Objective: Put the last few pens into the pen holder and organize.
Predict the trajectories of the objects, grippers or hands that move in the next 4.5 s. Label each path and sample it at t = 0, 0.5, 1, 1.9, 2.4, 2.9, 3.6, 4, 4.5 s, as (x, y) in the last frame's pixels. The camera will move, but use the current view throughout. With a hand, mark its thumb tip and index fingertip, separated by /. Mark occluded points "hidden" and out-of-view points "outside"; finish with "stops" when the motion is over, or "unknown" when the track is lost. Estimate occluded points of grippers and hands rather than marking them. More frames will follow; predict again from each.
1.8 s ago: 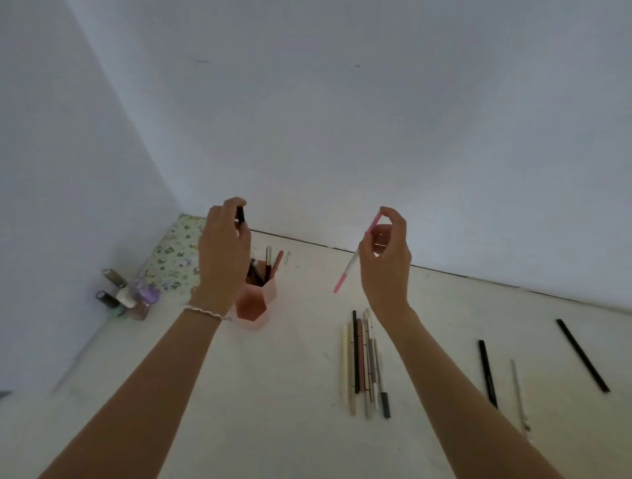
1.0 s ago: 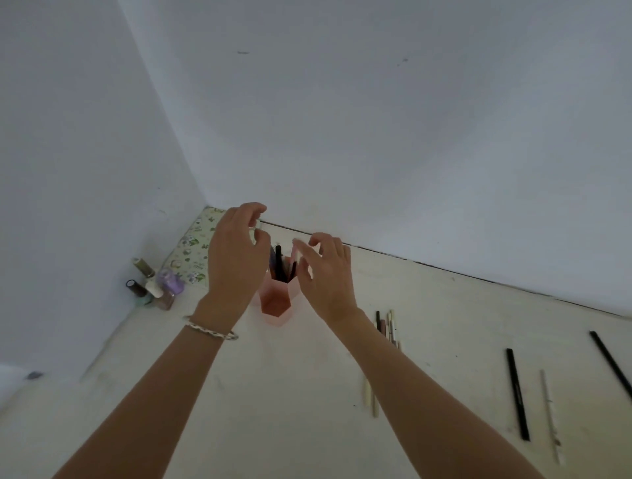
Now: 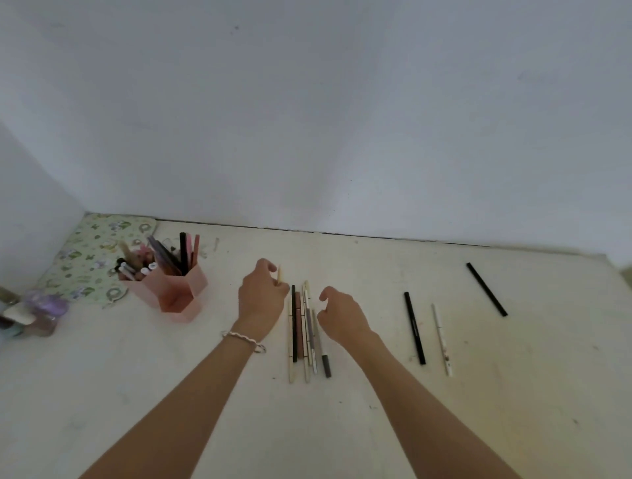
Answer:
cream yellow pen: (278, 288) (194, 212) (186, 233) (176, 260) stops
white pen with gray cap: (322, 345) (330, 291) (243, 254) hidden hidden hidden hidden hidden hidden
slim gold pen: (289, 341) (289, 341) (289, 341) (289, 341) (288, 342) (272, 291) (167, 244) stops
slim gray pen: (311, 335) (311, 335) (311, 335) (311, 335) (311, 335) (314, 326) (239, 239) (178, 250) hidden
left hand: (282, 284)/(274, 271) (199, 214)/(189, 183) (153, 242)/(155, 227) (278, 307)/(277, 299) (297, 316)/(297, 317) (269, 265)/(255, 241) (155, 230)/(150, 216) (83, 213)/(71, 186) (284, 295)/(285, 289)
right hand: (331, 311)/(323, 298) (330, 274)/(331, 253) (248, 240)/(250, 215) (316, 251)/(306, 236) (346, 290)/(337, 280) (318, 304)/(316, 307) (262, 226)/(273, 211) (188, 239)/(184, 229) (321, 245)/(314, 226)

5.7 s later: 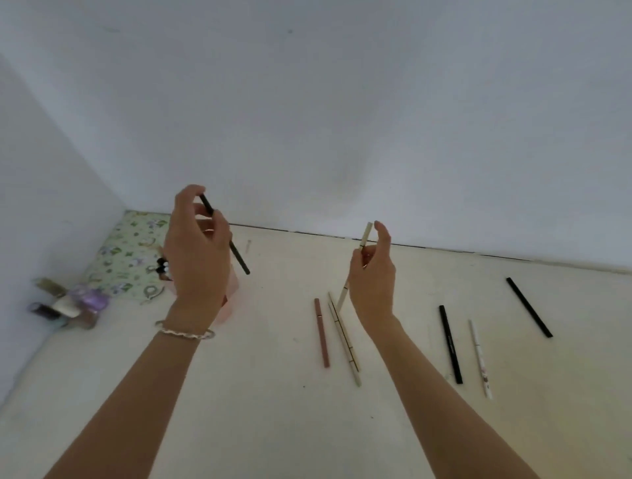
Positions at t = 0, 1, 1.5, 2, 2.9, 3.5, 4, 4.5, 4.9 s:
slim black pen: (225, 234) (217, 252) (217, 252) (217, 252) hidden hidden hidden hidden hidden
rose brown pen: (322, 333) (322, 333) (322, 333) (300, 286) (202, 253) (202, 253) hidden hidden hidden
cream pen with gold bands: (345, 332) (345, 332) (345, 332) (334, 315) (223, 243) (219, 259) hidden hidden hidden
beige pen with gold bands: (345, 345) (345, 345) (345, 345) (345, 345) (345, 345) (345, 345) (379, 317) (420, 307) (251, 215)
thick black pen: (450, 345) (450, 345) (450, 345) (450, 345) (450, 345) (450, 345) (445, 338) (439, 331) (351, 254)
left hand: (214, 211)/(202, 190) (243, 265)/(246, 257) (327, 306)/(317, 293) (301, 280)/(294, 242) (145, 233)/(141, 198) (322, 306)/(310, 297) (372, 306)/(370, 279) (414, 297)/(416, 254) (251, 209)/(223, 171)
right hand: (360, 250)/(373, 224) (291, 239)/(289, 215) (381, 290)/(372, 281) (342, 312)/(341, 304) (226, 237)/(229, 216) (356, 255)/(347, 235) (445, 304)/(439, 286) (444, 339)/(442, 311) (354, 253)/(368, 212)

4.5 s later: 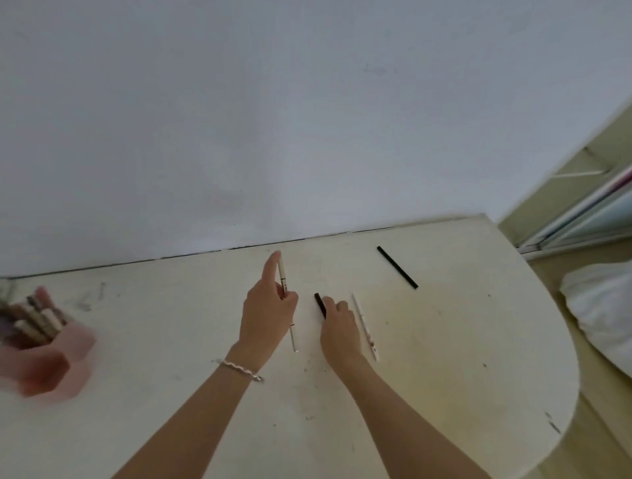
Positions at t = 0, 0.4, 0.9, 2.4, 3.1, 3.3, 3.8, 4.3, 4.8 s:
beige pen with gold bands: (287, 303) (38, 265) (15, 322) hidden hidden hidden hidden hidden hidden
thick black pen: (327, 316) (203, 272) (95, 285) hidden hidden hidden hidden hidden hidden
white patterned pen: (364, 327) (364, 327) (364, 327) (364, 327) (354, 283) (325, 238) (229, 253) outside outside
long black pen: (397, 268) (397, 268) (397, 268) (397, 268) (397, 268) (397, 268) (297, 224) (71, 253) (1, 295)
left hand: (288, 293)/(280, 251) (48, 254)/outside outside (374, 322)/(372, 311) (347, 287)/(344, 284) (326, 244)/(322, 248) (232, 251)/(208, 215) outside outside
right hand: (333, 321)/(327, 296) (214, 268)/(215, 223) (115, 284)/(114, 237) (401, 285)/(395, 262) (409, 259)/(408, 240) (402, 260)/(402, 240) (305, 236)/(296, 199) (88, 251)/(71, 203) (19, 298)/(2, 255)

